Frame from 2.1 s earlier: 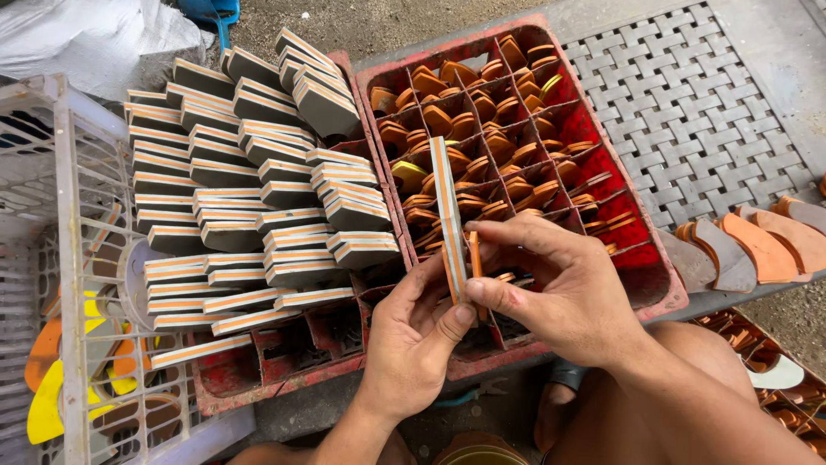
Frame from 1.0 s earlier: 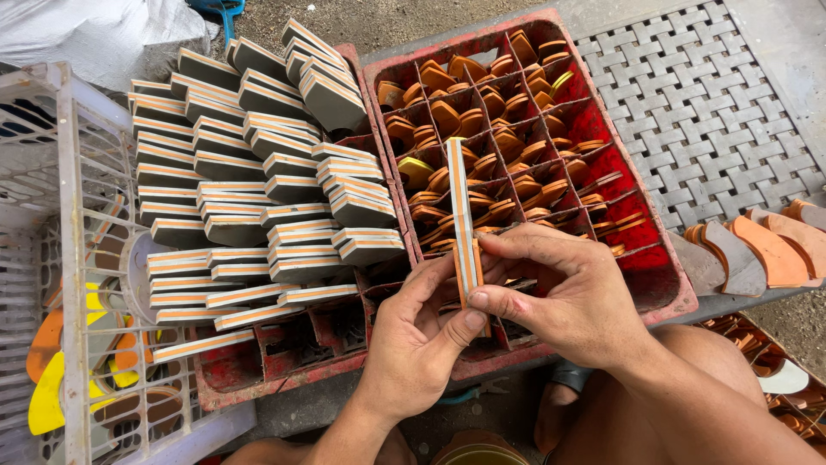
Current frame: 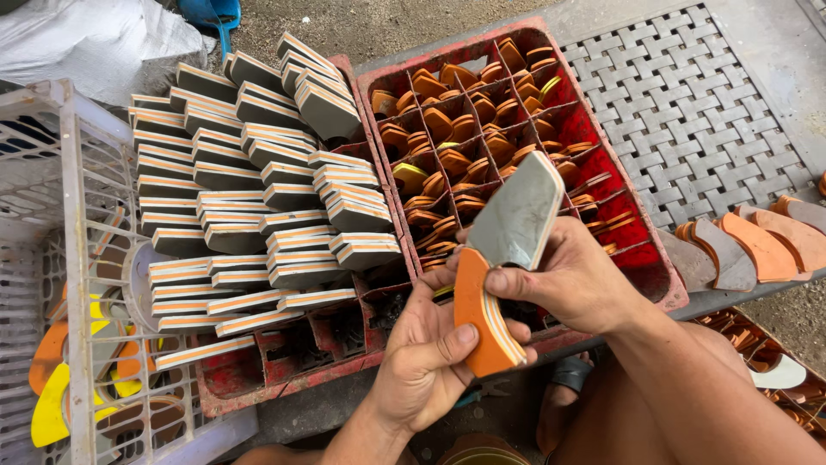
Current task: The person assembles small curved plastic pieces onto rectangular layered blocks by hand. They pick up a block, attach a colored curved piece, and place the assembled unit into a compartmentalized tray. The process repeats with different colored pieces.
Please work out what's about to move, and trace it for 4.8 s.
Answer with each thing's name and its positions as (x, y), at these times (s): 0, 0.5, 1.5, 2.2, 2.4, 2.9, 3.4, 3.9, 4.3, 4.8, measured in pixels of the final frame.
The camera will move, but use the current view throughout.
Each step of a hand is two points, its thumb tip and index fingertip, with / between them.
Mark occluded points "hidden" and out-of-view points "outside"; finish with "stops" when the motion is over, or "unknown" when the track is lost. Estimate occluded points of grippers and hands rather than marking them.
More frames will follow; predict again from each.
grey layered knife-shaped block with orange handle: (501, 258) (517, 254) (512, 261) (507, 265) (506, 264) (500, 267) (537, 279) (542, 311) (579, 301) (555, 305)
left hand: (471, 322)/(467, 265) (497, 317)/(504, 300) (492, 310)/(506, 297) (494, 317)/(510, 309) (493, 318)/(508, 315) (490, 312)/(506, 311) (521, 328)/(535, 330) (473, 289)/(518, 327) (550, 357)/(552, 317) (543, 333)/(549, 305)
right hand: (485, 278)/(468, 238) (487, 283)/(480, 248) (484, 287)/(478, 246) (481, 291)/(478, 264) (479, 291)/(478, 266) (475, 293)/(472, 267) (596, 199)/(514, 263) (621, 258)/(519, 298) (684, 239)/(564, 288) (626, 263)/(545, 283)

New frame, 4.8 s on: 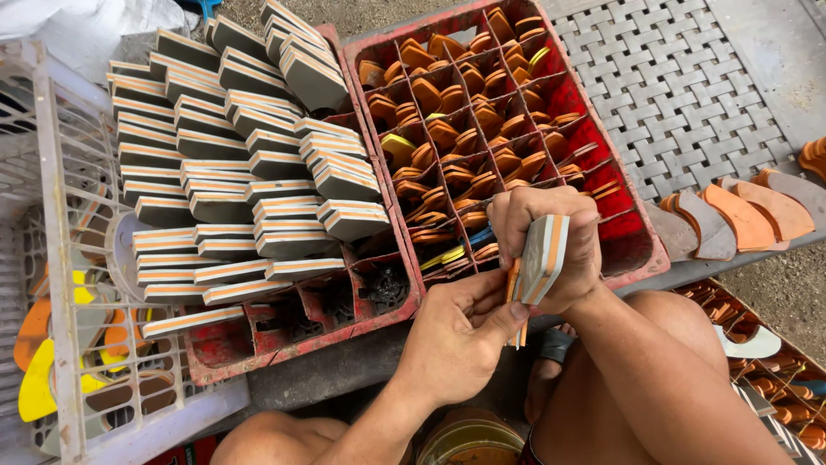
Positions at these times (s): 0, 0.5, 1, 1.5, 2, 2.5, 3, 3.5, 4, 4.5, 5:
grey layered knife-shaped block with orange handle: (534, 274) (573, 267) (525, 270) (468, 215) (463, 241) (459, 222) (459, 220) (456, 211) (491, 280) (486, 253) (550, 245)
orange curved piece: hidden hidden hidden (450, 280) (458, 298) (459, 279) hidden hidden hidden hidden hidden
left hand: (524, 303)/(531, 277) (474, 263)/(523, 295) (457, 249)/(513, 271) (355, 243)/(435, 262) (385, 249)/(484, 274) (393, 267)/(464, 275) (424, 257)/(433, 263) (416, 248)/(440, 264) (461, 264)/(494, 322) (495, 297)/(475, 256) (492, 275)/(536, 290)
right hand: (597, 223)/(525, 252) (662, 187)/(546, 253) (591, 215)/(495, 251) (480, 234)/(446, 214) (476, 235)/(456, 194) (473, 218)/(491, 193) (451, 271)/(433, 248) (459, 253)/(436, 236) (502, 250)/(491, 259) (501, 177)/(524, 221) (612, 132)/(515, 216)

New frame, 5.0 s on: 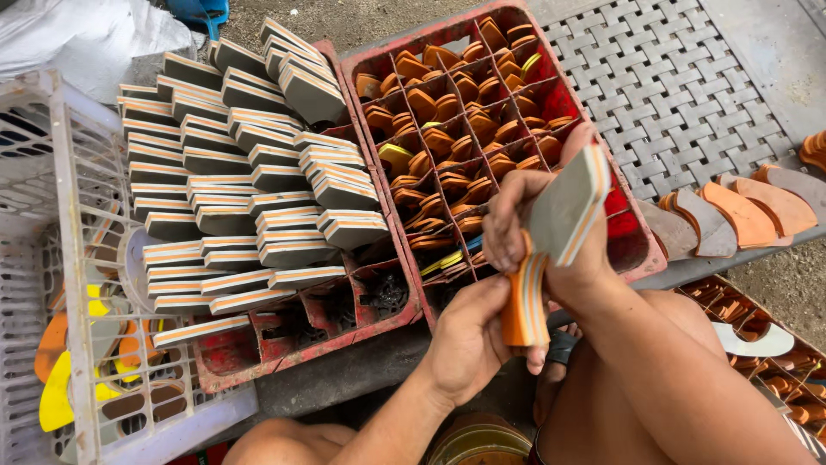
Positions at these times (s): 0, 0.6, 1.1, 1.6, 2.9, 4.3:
grey layered knife-shaped block with orange handle: (550, 245) (524, 291) (512, 281) (532, 329) (783, 199) hidden
left hand: (494, 276)/(538, 290) (484, 273)/(524, 299) (469, 266)/(514, 286) (530, 350)/(511, 303) outside/(10, 372) (297, 386)/(272, 393)
right hand: (607, 134)/(514, 218) (607, 220)/(496, 275) (572, 222)/(484, 271) (626, 291)/(493, 308) (623, 236)/(604, 225) (334, 294)/(318, 270)

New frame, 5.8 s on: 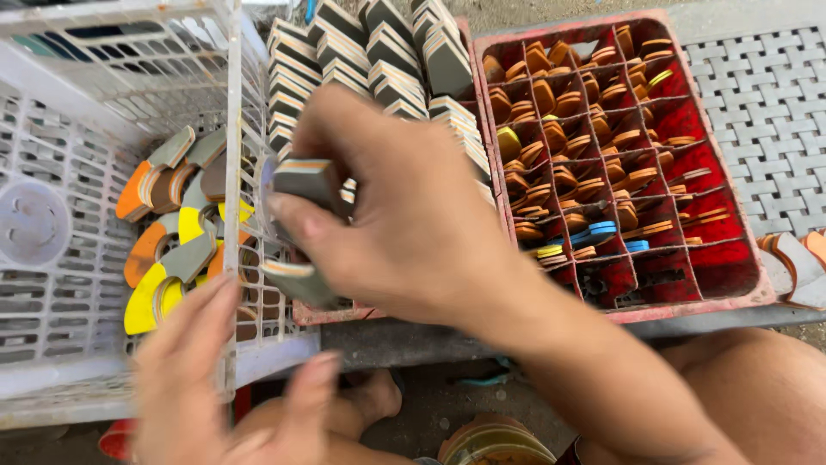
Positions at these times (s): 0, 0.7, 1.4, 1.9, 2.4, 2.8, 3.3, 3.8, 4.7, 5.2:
grey layered knife-shaped block: (307, 213) (460, 223) (479, 233) (483, 240) (487, 241) (486, 241) (459, 231) (496, 223) (513, 224) (513, 229)
yellow curved piece: (530, 252) (530, 252) (530, 252) (530, 252) (530, 252) (532, 246) (574, 218) (514, 281) (528, 267) (524, 271)
left hand: (321, 350)/(220, 287) (485, 288)/(485, 257) (499, 301)/(497, 272) (501, 307)/(499, 272) (502, 314)/(501, 277) (503, 315)/(502, 275) (506, 290)/(480, 274) (537, 292)/(503, 243) (533, 287)/(515, 269) (527, 283)/(509, 270)
right hand: (307, 217)/(333, 179) (561, 251)/(544, 245) (565, 241)/(539, 239) (560, 251)/(538, 244) (564, 245)/(551, 243) (565, 251)/(556, 251) (612, 197)/(596, 172) (540, 262)/(544, 238) (540, 261)/(533, 227) (525, 259)/(525, 218)

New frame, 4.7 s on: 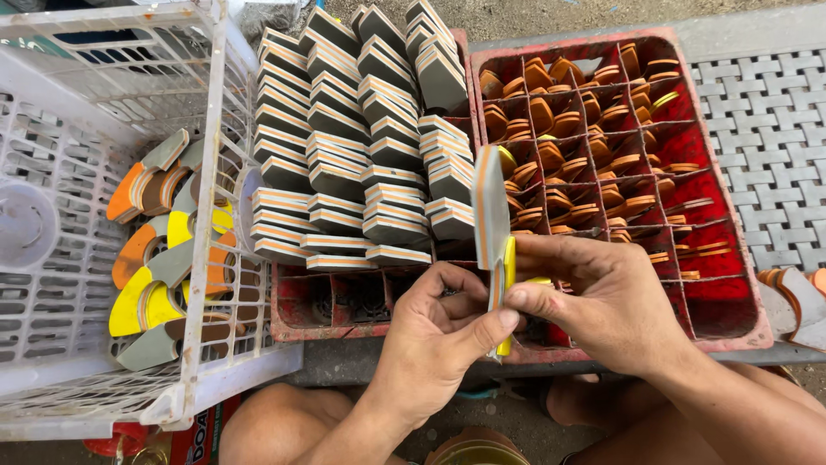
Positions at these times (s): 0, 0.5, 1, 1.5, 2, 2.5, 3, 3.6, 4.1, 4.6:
grey layered knife-shaped block: (493, 245) (494, 251) (467, 240) (469, 242) (473, 236) (495, 269) (495, 259) (480, 247) (482, 252) (507, 279)
yellow curved piece: (508, 291) (504, 294) (494, 295) (495, 295) (499, 291) (510, 307) (511, 313) (512, 298) (500, 308) (513, 313)
left hand: (505, 317)/(490, 295) (502, 310)/(486, 295) (485, 297)/(469, 284) (490, 299)/(474, 287) (490, 306)/(478, 281) (506, 333)/(493, 295) (504, 331)/(497, 296) (505, 326)/(499, 298) (492, 327)/(503, 302) (503, 329)/(493, 303)
right hand: (518, 287)/(515, 249) (500, 286)/(506, 239) (495, 374)/(490, 223) (496, 373)/(490, 223) (498, 371)/(496, 223) (511, 301)/(507, 264) (512, 297)/(511, 273) (497, 283)/(506, 266) (524, 280)/(509, 272) (521, 290)/(502, 273)

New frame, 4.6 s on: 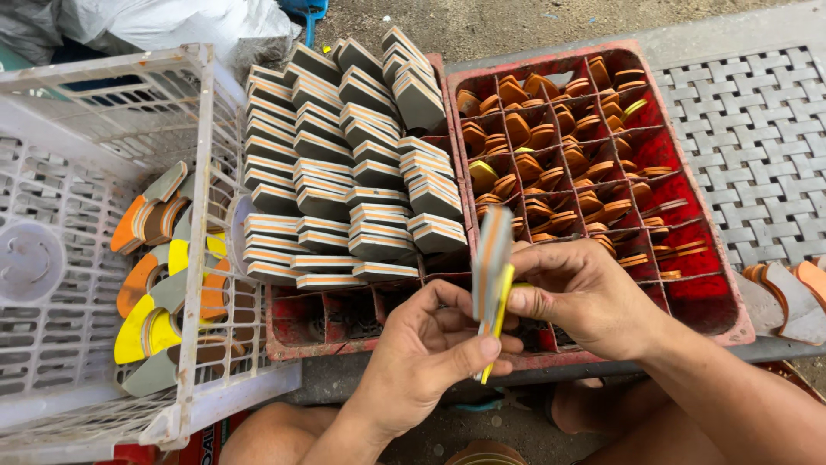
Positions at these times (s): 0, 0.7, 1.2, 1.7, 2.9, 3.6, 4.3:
grey layered knife-shaped block: (489, 287) (492, 260) (494, 317) (609, 222) (654, 158) (568, 220) (598, 292)
yellow curved piece: (499, 320) (495, 306) (492, 374) (537, 306) (669, 225) (578, 254) hidden
yellow curved piece: (502, 287) (502, 287) (502, 287) (502, 287) hidden (541, 272) (533, 336)
left hand: (486, 336)/(478, 311) (485, 325)/(477, 307) (455, 302)/(495, 369) (432, 288)/(469, 304) (499, 282)/(496, 284) (511, 283)/(509, 272) (519, 352)/(518, 342)
right hand: (504, 297)/(485, 282) (498, 293)/(481, 270) (498, 339)/(480, 328) (582, 265)/(545, 248) (621, 197)/(612, 185) (521, 276)/(536, 234) (536, 317)/(530, 277)

